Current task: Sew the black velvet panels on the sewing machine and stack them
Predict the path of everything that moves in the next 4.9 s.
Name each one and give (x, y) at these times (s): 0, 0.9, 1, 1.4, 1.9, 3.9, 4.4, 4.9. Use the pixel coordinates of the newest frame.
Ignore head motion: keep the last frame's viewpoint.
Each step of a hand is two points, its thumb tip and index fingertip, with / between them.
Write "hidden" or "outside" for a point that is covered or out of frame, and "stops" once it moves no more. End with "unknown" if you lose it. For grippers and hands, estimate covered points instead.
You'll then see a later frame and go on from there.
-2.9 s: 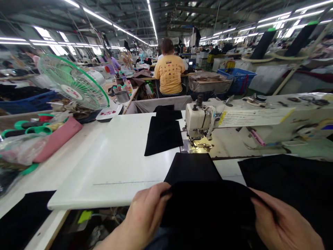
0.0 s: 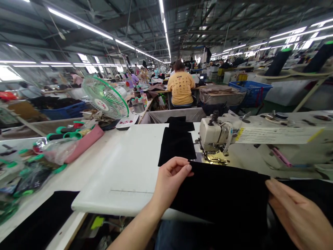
black velvet panel: (221, 198) (220, 194) (211, 194) (211, 193) (183, 191) (184, 146) (180, 141) (164, 156)
black velvet panel: hidden hidden hidden hidden hidden (327, 216) (285, 215) (230, 214)
left hand: (194, 165)/(191, 168) (189, 161)/(181, 164) (188, 161)/(178, 163) (187, 162)/(176, 164) (197, 154)/(199, 154) (205, 161)/(207, 164) (192, 151)/(198, 148) (221, 167)/(224, 172)
right hand: (264, 182)/(260, 182) (257, 177)/(257, 172) (254, 174)/(255, 172) (252, 170)/(252, 170) (221, 221)/(218, 223) (313, 214)/(319, 214) unknown

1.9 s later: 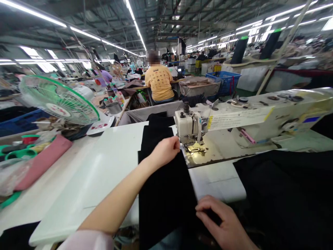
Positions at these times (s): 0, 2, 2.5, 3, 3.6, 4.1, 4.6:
black velvet panel: (165, 191) (165, 144) (161, 139) (137, 161) stops
black velvet panel: hidden (281, 180) (251, 190) (204, 207) (211, 169) (201, 191) (194, 206)
left hand: (175, 150)/(176, 150) (185, 155)/(188, 158) (172, 147)/(178, 143) (194, 160)/(197, 165) (182, 131)/(186, 127) unknown
right hand: (201, 211)/(198, 214) (273, 182)/(277, 180) unknown

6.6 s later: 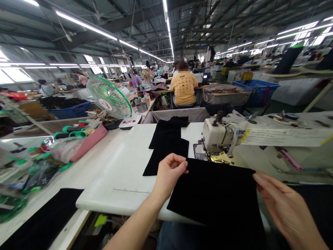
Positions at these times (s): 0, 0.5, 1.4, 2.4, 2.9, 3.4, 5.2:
black velvet panel: (214, 197) (215, 194) (198, 199) (192, 167) (188, 143) (190, 150) (190, 150)
black velvet panel: hidden hidden hidden hidden hidden (269, 228) (218, 208)
left hand: (190, 162)/(185, 162) (189, 161)/(179, 159) (205, 161)/(204, 160) (215, 195)/(221, 193) (207, 164)/(211, 165) (260, 210)/(258, 181) (193, 170)/(193, 173)
right hand: (253, 176)/(255, 173) (253, 175)/(251, 173) (240, 227)/(230, 222) (258, 201)/(249, 191) unknown

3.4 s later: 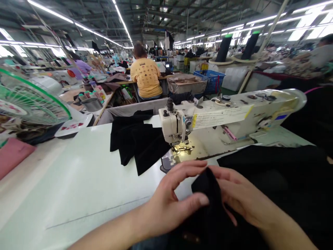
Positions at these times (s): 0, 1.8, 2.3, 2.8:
black velvet panel: (211, 212) (179, 201) (186, 212) (195, 226)
left hand: (204, 197)/(203, 168) (154, 171)/(155, 174) unknown
right hand: (211, 177)/(204, 185) (197, 171)/(199, 176) unknown

